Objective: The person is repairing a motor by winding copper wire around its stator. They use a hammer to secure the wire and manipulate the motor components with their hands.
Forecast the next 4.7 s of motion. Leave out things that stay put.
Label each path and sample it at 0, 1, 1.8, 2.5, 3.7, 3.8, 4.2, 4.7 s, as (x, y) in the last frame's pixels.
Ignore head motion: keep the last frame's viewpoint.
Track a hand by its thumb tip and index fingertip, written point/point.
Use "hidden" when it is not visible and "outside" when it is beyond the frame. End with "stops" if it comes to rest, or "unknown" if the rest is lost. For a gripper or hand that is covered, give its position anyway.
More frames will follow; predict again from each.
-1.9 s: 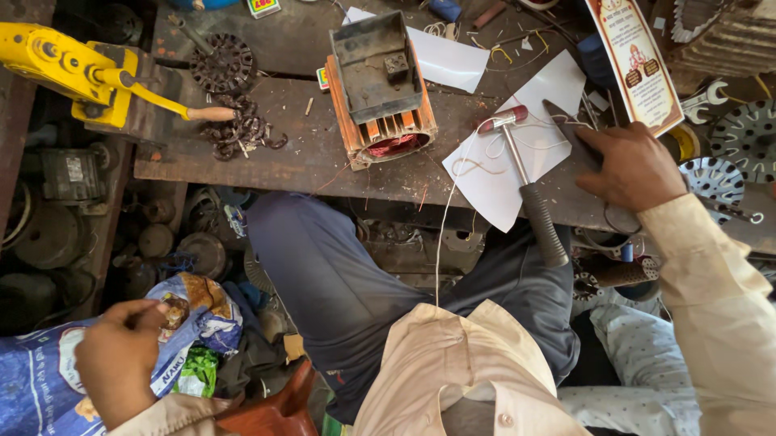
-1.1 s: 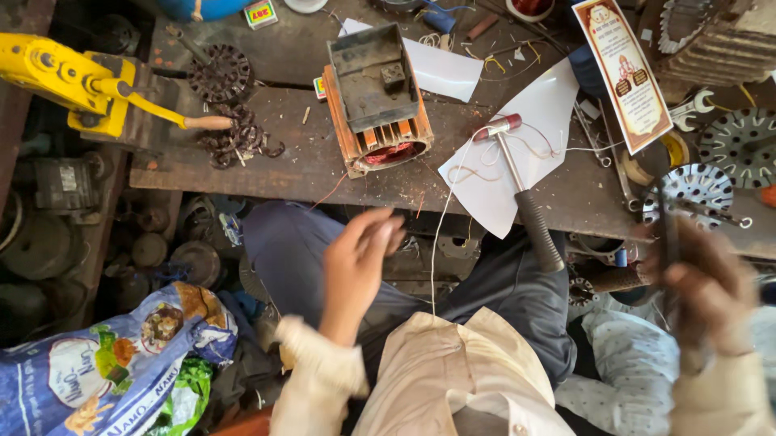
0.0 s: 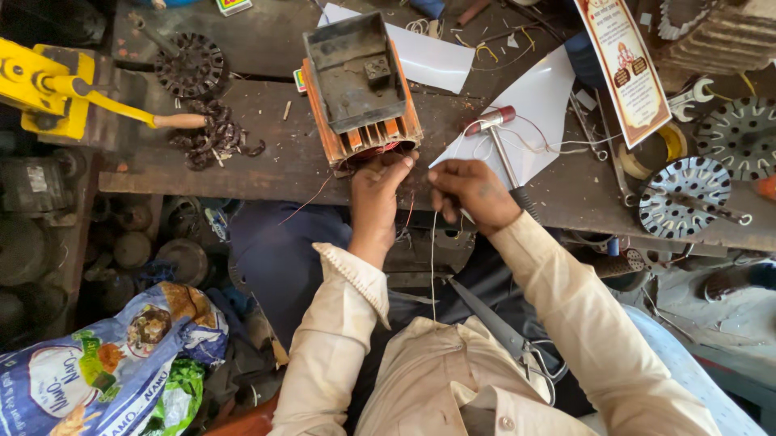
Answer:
long white string: (436, 212) (439, 201) (439, 200) (442, 198) (443, 198) (442, 197) (444, 199) (441, 204)
left hand: (407, 162)/(410, 160) (414, 163)/(421, 164) (428, 169)/(435, 172) (433, 172)/(437, 176) (438, 180)/(444, 180) (438, 180)/(444, 179) (442, 182)/(448, 184) (443, 185)/(450, 184)
right hand: (433, 172)/(428, 180) (440, 174)/(441, 176) (447, 180)/(450, 183) (452, 183)/(456, 184) (446, 204)/(451, 206) (449, 196)/(454, 200) (454, 193)/(459, 197) (457, 192)/(464, 193)

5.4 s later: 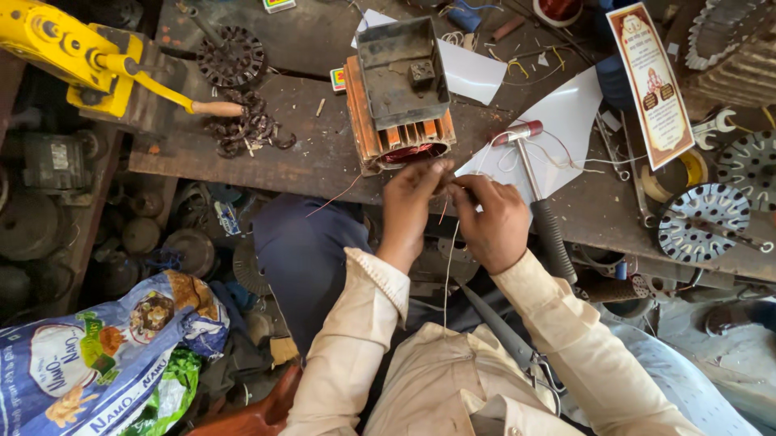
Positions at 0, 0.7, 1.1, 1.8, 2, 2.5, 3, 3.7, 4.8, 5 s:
long white string: (458, 218) (459, 223) (467, 213) (468, 209) (467, 212) (465, 217) (472, 206) (472, 207) (465, 227) (468, 217)
left hand: (435, 169)/(444, 165) (446, 168)/(450, 161) (446, 168)/(452, 157) (445, 173)/(448, 165) (448, 175)/(448, 164) (441, 172)/(446, 165) (449, 182)/(452, 172) stops
right hand: (452, 187)/(457, 181) (462, 193)/(463, 187) (468, 185)/(469, 186) (475, 168)/(480, 169) (470, 170)/(474, 169) (462, 192)/(464, 191) (475, 154)/(480, 154) (471, 155)/(477, 156) (460, 184)/(462, 186) (467, 191)/(472, 189)

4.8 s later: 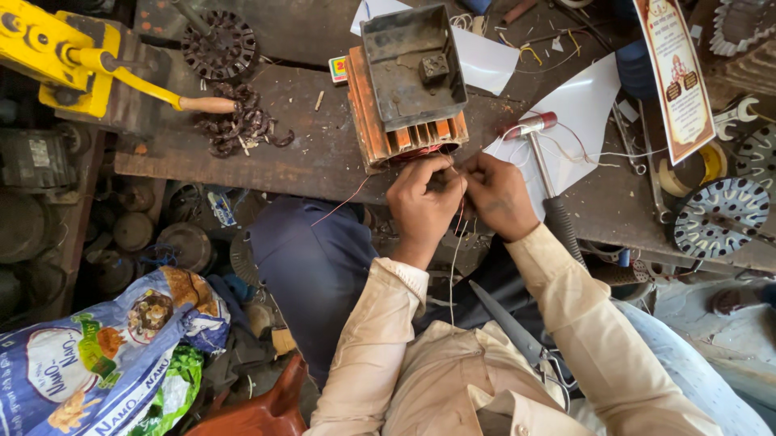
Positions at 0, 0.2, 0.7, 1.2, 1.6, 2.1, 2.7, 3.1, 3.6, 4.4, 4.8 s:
large metal scissors: (526, 344) (526, 344) (526, 344) (526, 344) (526, 344) (527, 330) (542, 347) (544, 340) (534, 341) (536, 350) (608, 344)
orange finned motor housing with stator: (410, 91) (410, 91) (410, 91) (410, 91) (410, 91) (410, 91) (410, 91) (410, 91) (423, 77) (408, 80) (408, 80)
long white string: (467, 218) (470, 208) (479, 202) (475, 201) (464, 222) (467, 196) (474, 202) (495, 174) stops
left hand: (455, 172)/(445, 160) (452, 170)/(443, 159) (456, 171)/(455, 162) (443, 167)/(442, 157) (446, 143)/(452, 145) (430, 154)/(441, 158) (442, 199)/(451, 204) (422, 201)/(424, 203) (434, 140)/(446, 137) (460, 237)/(466, 236) (428, 215)/(423, 207)
right hand: (460, 172)/(462, 174) (469, 179)/(474, 177) (478, 147)/(484, 151) (477, 165)/(482, 171) (463, 190)/(456, 178) (500, 305)/(489, 301) (512, 323)/(515, 315) (518, 319)/(519, 316) (521, 322)/(520, 318) (502, 347)/(515, 321) (602, 327)/(594, 313)

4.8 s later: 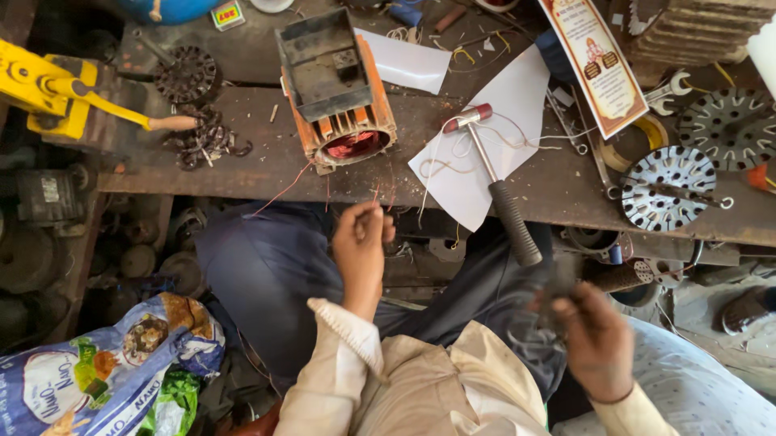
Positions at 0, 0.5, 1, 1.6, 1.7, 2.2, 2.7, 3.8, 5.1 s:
large metal scissors: (548, 312) (519, 317) (540, 320) (485, 297) (490, 299) (490, 299) hidden hidden hidden
orange finned motor housing with stator: (337, 92) (340, 90) (332, 90) (332, 90) (332, 90) (327, 79) (333, 81) (342, 83) (342, 83)
thin copper lead wire: (284, 190) (284, 190) (284, 190) (255, 207) (253, 203) (260, 208) (253, 211) (259, 201) (261, 205)
left hand: (383, 213)/(379, 207) (397, 163)/(378, 137) (385, 229)/(392, 218) (328, 160)/(334, 157) (330, 157)/(336, 155) (330, 151)/(338, 149) (339, 153)/(345, 154) (352, 158)/(356, 159) (362, 163)/(368, 164)
right hand: (552, 303)/(546, 292) (512, 320)/(529, 296) (524, 326)/(566, 299) (453, 315)/(464, 291) (409, 290)/(412, 272) (351, 175)/(351, 171) (362, 153)/(364, 156) (364, 172)/(370, 171) (374, 171)/(377, 174)

